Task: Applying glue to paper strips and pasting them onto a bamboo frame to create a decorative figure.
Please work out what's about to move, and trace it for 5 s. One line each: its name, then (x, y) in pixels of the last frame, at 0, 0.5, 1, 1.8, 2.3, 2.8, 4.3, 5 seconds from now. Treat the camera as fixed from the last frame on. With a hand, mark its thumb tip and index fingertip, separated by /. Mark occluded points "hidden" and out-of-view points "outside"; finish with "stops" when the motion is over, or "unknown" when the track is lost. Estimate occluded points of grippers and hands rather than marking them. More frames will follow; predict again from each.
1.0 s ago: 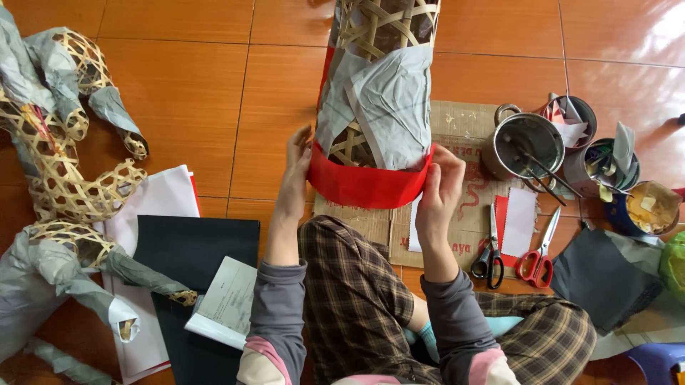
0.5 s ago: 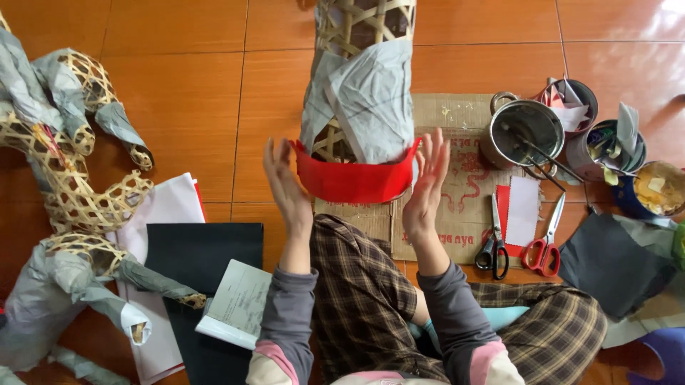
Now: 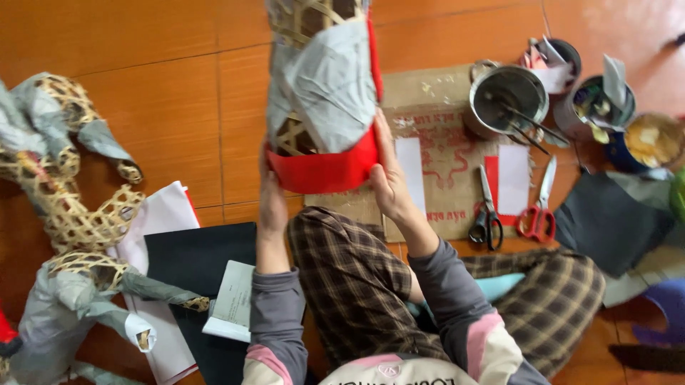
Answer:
thin glue brush: (524, 135) (524, 135) (524, 135) (526, 116) (516, 104) (470, 148) (427, 171) (424, 173)
left hand: (268, 170)/(265, 135) (390, 214)/(393, 209) (426, 222)/(426, 216) (422, 246)/(422, 221) (412, 215)/(419, 211) (410, 218)/(414, 218) (414, 237)/(410, 214) (416, 237)/(410, 212)
right hand: (375, 167)/(375, 117) (407, 217)/(403, 213) (533, 224)/(538, 211) (529, 131)/(527, 129) (548, 128)/(546, 126) (477, 155)/(472, 144) (443, 199)/(438, 185) (443, 197)/(436, 187)

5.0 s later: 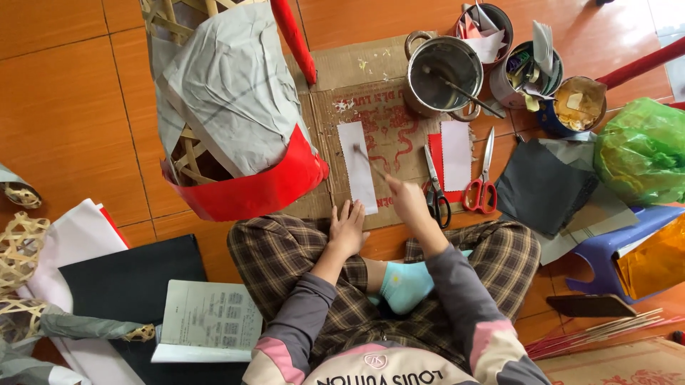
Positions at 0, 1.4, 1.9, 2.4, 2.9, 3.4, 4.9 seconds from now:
bamboo frame figure with grey and red paper: (230, 102) (230, 102) (230, 102) (230, 102) (230, 102) (230, 102) (234, 87)
red paper strip with white back: (358, 167) (372, 184) (330, 194) (250, 138) (260, 143) (260, 144) (261, 154)
thin glue brush: (371, 164) (469, 104) stops
left hand: (370, 233)/(362, 207) (361, 205)/(362, 204) (267, 283)/(268, 279) (64, 240)/(7, 212) (90, 213)/(83, 180) (126, 183)/(117, 152) (231, 182)/(236, 166)
right hand: (392, 189)/(384, 179) (388, 175)/(395, 167) (388, 169)/(390, 172) (315, 157)/(314, 198) (306, 158)/(302, 194) (304, 146)/(302, 172) (317, 152)/(316, 122)

